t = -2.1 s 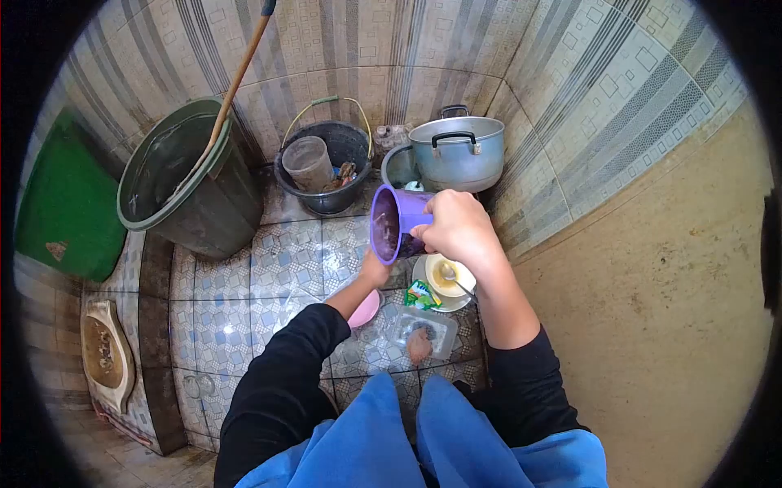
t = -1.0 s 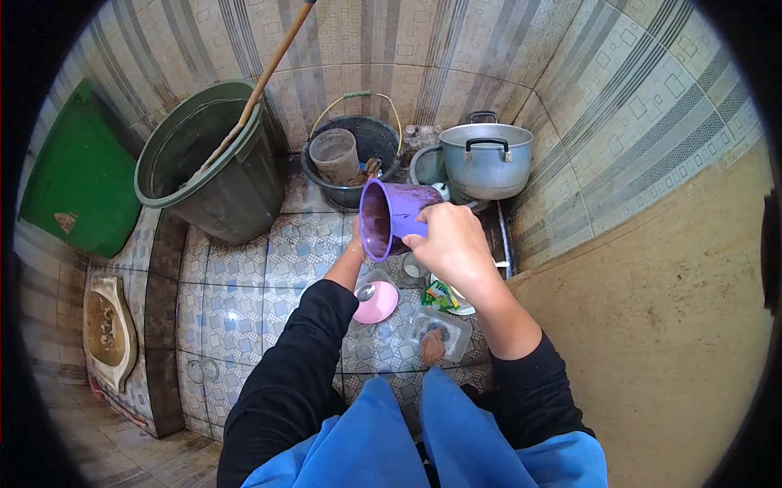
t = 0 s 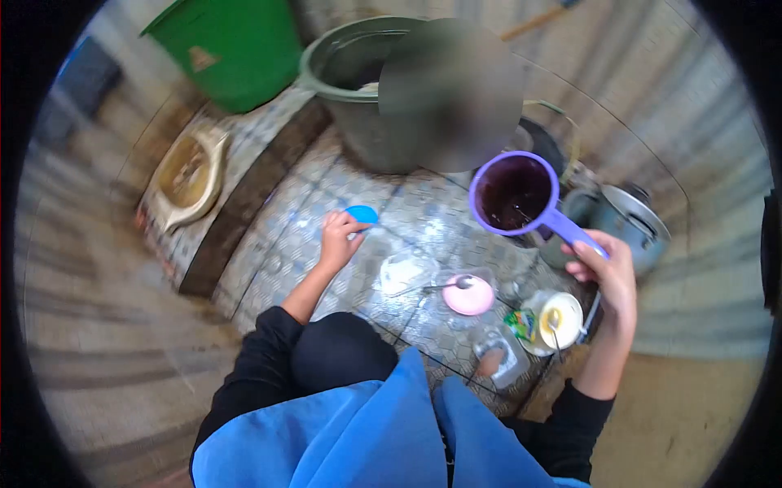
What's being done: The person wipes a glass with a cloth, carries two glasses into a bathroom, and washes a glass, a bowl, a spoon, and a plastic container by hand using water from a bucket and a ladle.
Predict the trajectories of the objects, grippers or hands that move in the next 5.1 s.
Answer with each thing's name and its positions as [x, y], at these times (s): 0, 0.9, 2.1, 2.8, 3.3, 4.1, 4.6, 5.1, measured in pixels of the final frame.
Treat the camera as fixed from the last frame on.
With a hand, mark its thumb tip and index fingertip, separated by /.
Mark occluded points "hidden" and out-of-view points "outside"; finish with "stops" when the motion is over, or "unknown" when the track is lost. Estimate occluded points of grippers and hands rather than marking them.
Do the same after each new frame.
purple plastic ladle: [518, 198] [552, 193] [588, 144] [420, 37] [547, 156] [576, 222] [573, 220] [575, 212]
small round blue lid: [362, 216] [260, 252] stops
clear glass mug: [512, 290] [512, 290] [522, 238] [496, 218] [497, 236] [519, 238] [518, 231] [521, 237]
left hand: [359, 237]/[364, 229] [318, 210]/[307, 190] [524, 202]/[534, 223] [487, 186]/[504, 207] [504, 210]/[512, 230] [532, 230]/[533, 232] [533, 222]/[532, 220] [536, 224]/[542, 233]
right hand: [579, 243]/[574, 237] [603, 234]/[600, 227] [613, 206]/[621, 197] [445, 49]/[444, 51] [572, 214]/[577, 204] [589, 273]/[594, 266] stops

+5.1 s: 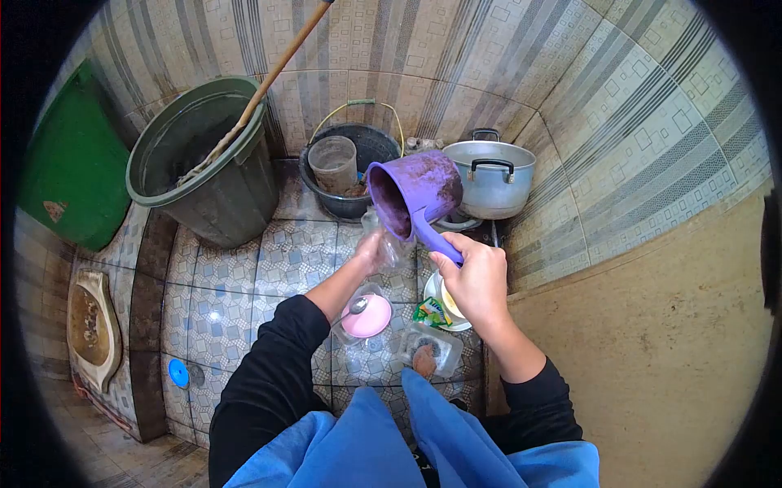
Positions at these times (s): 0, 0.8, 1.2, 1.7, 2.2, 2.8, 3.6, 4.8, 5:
purple plastic ladle: [414, 193] [419, 176] [268, 103] [207, 133] [203, 125] stops
clear glass mug: [384, 239] [384, 270] [281, 265] [185, 323] [189, 328] hidden hidden hidden hidden
pink bowl: [367, 316] [367, 316] [367, 316] [367, 316] [367, 316] [368, 314] [364, 315] [387, 269] [387, 282]
brownish scrubbing sponge: [424, 360] [424, 360] [424, 360] [424, 360] [424, 361] [416, 336] [426, 343] [380, 255] [388, 257]
clear plastic soap tub: [430, 350] [430, 350] [430, 350] [430, 350] [430, 350] [417, 329] [434, 332] stops
left hand: [386, 223]/[397, 227] [385, 243]/[396, 263] [272, 253]/[291, 268] [194, 316]/[176, 330] [196, 321]/[179, 334] [364, 337]/[359, 332] [356, 315]/[354, 319] [360, 248]/[370, 247] [375, 253]/[381, 248]
right hand: [440, 256]/[444, 241] [442, 254]/[446, 235] [276, 165]/[288, 152] [218, 156]/[221, 168] [431, 365]/[437, 365] [415, 333]/[416, 335] [422, 334]/[427, 333] [375, 254]/[388, 245] [380, 254]/[383, 251]

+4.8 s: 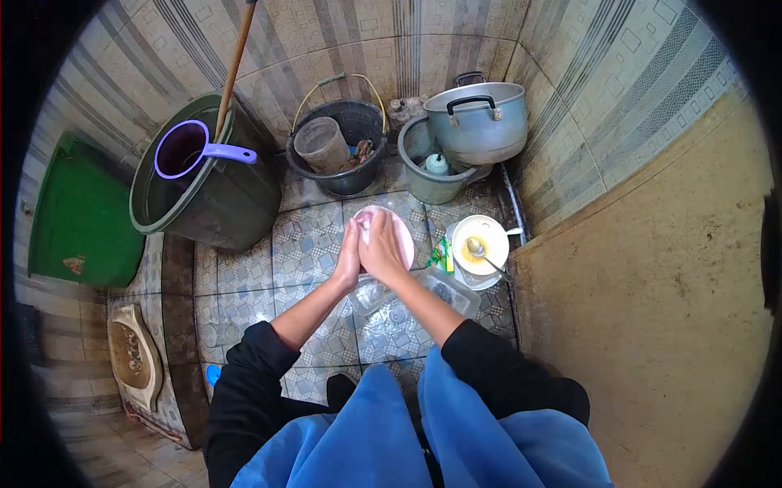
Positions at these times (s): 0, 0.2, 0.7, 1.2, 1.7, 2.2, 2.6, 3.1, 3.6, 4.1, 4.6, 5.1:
pink bowl: [386, 237] [385, 250] [358, 213] [358, 221] [352, 226] [380, 251] [368, 212] [381, 205] [324, 245] [320, 252] stops
metal spoon: [370, 281] [370, 281] [370, 281] [370, 281] [370, 281] [370, 281] [370, 281] [370, 281] [370, 281] [377, 276] [374, 277] [379, 263]
brownish scrubbing sponge: [368, 223] [377, 225] [350, 231] [358, 240] [357, 228] [376, 216] [400, 223] [393, 239] [443, 308] [448, 313] [434, 295] [442, 301]
left hand: [348, 221]/[364, 217] [360, 223]/[371, 217] [324, 202]/[340, 197] [332, 200]/[347, 196] [324, 205]/[359, 219] [364, 228]/[375, 222] [329, 213]/[342, 202] [365, 229]/[368, 219] [323, 258]/[324, 253] [352, 273]/[355, 266] [362, 278]/[358, 277] [371, 273]/[365, 273]
right hand: [360, 223]/[373, 212] [365, 223]/[370, 219] [349, 234]/[355, 212] [360, 233]/[365, 224] [346, 244]/[349, 220] [364, 215]/[374, 212] [378, 219]/[386, 218] [390, 208]/[376, 206] [441, 306]/[449, 300] [443, 318]/[451, 313] [431, 298]/[438, 302] [435, 305]/[441, 307]

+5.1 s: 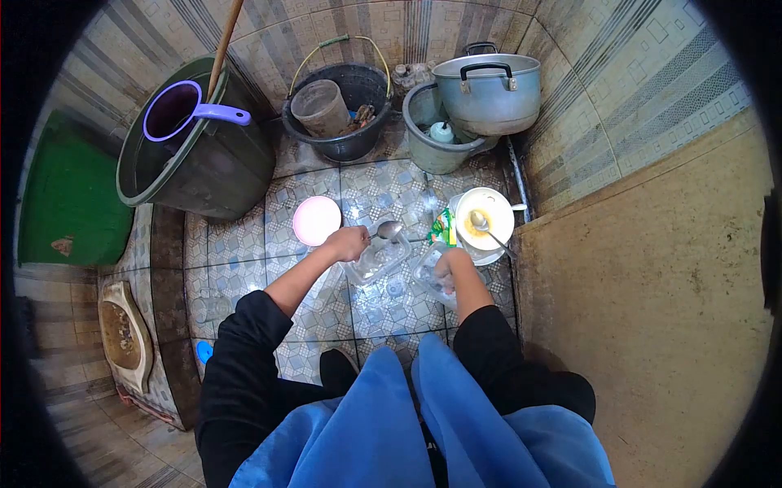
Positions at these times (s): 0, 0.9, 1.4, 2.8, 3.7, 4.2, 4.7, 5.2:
metal spoon: [379, 233] [400, 216] [402, 203] [315, 231] stops
metal spoon: [489, 232] [489, 232] [489, 232] [487, 226] [406, 201] [360, 217] [387, 233] [396, 237]
brownish scrubbing sponge: [442, 276] [418, 214] [393, 221] hidden [411, 235] [390, 211] [416, 198] [429, 213]
left hand: [369, 244]/[363, 243] [390, 234]/[392, 238] [382, 231]/[380, 247] [323, 235]/[327, 239] [397, 216]/[405, 235] [366, 218]/[372, 220] [385, 240]/[389, 246] [374, 245]/[367, 261]
right hand: [435, 280]/[441, 281] [421, 175]/[409, 187] [392, 187]/[385, 207] [495, 222]/[500, 223] [402, 215]/[410, 218] [379, 211]/[393, 208] [402, 190]/[405, 205] [428, 181]/[432, 200]

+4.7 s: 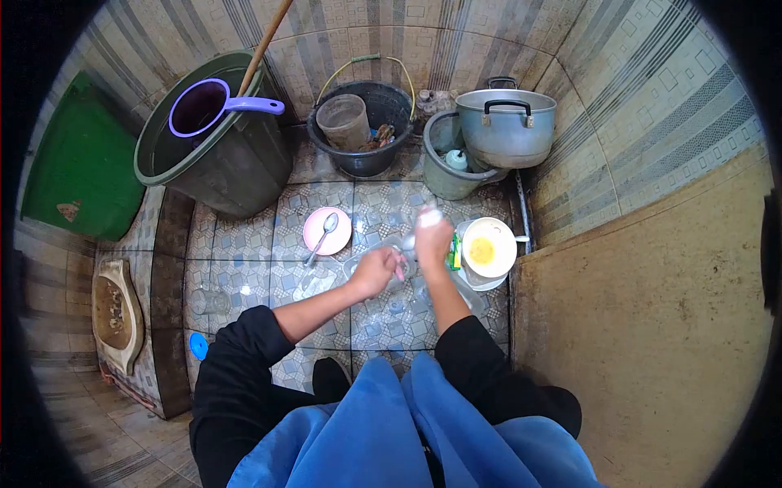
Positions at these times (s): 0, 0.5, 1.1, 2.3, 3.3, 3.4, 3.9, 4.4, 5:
metal spoon: [401, 249] [409, 253] [364, 246] [328, 235] stops
brownish scrubbing sponge: [429, 220] [440, 236] [374, 275] hidden hidden hidden hidden [438, 290] [438, 290]
green dish soap pouch: [455, 253] [455, 253] [455, 253] [407, 235] [444, 294] [445, 296] [452, 310] [453, 319] [449, 321]
left hand: [398, 255]/[400, 261] [386, 259]/[378, 273] [368, 239]/[374, 245] [387, 245]/[388, 225] [444, 294]/[443, 299] [445, 293]/[444, 298] [455, 304]/[446, 308] [451, 314]/[445, 318] [450, 316]/[442, 318]
right hand: [417, 211]/[418, 225] [442, 204]/[444, 223] [367, 267]/[370, 271] [421, 247]/[424, 245] [447, 298]/[451, 287] [445, 297]/[450, 289] [452, 302]/[454, 294] [452, 306]/[454, 308] [453, 304]/[453, 307]

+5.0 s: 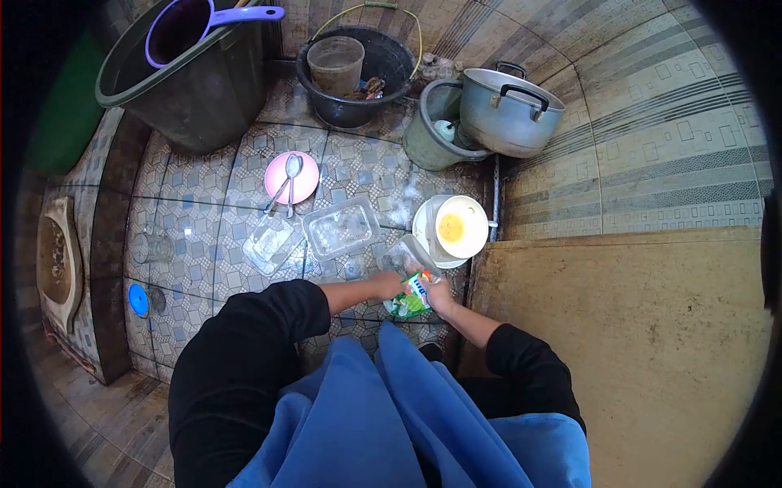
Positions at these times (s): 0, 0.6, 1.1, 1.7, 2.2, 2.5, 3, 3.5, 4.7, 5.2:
brownish scrubbing sponge: [413, 262] [413, 262] [413, 262] [416, 280] [423, 272] [423, 275] [425, 272] hidden [425, 282] [425, 282]
green dish soap pouch: [411, 296] [417, 309] [380, 253] [416, 199] [413, 209] [414, 204] [411, 178] [411, 176] [377, 232] [370, 242]
clear rectangular plastic container: [341, 227] [341, 227] [341, 227] [341, 227] [341, 227] [341, 227] [348, 229] [346, 206] [373, 147] [358, 192]
left hand: [412, 291]/[401, 291] [418, 305]/[407, 304] [378, 254]/[375, 249] [405, 205]/[403, 198] [397, 210]/[405, 201] [388, 215]/[401, 197] [308, 221]/[304, 215] [322, 217]/[325, 212] [341, 152]/[341, 130] [328, 205]/[327, 205]
right hand: [415, 278]/[414, 281] [420, 286]/[419, 291] [432, 278]/[431, 276] [409, 280]/[415, 273] [414, 271]/[416, 266] [414, 272]/[415, 266] [423, 270]/[425, 267] [402, 199]/[402, 193] [365, 266]/[366, 266] [387, 262]/[389, 258]

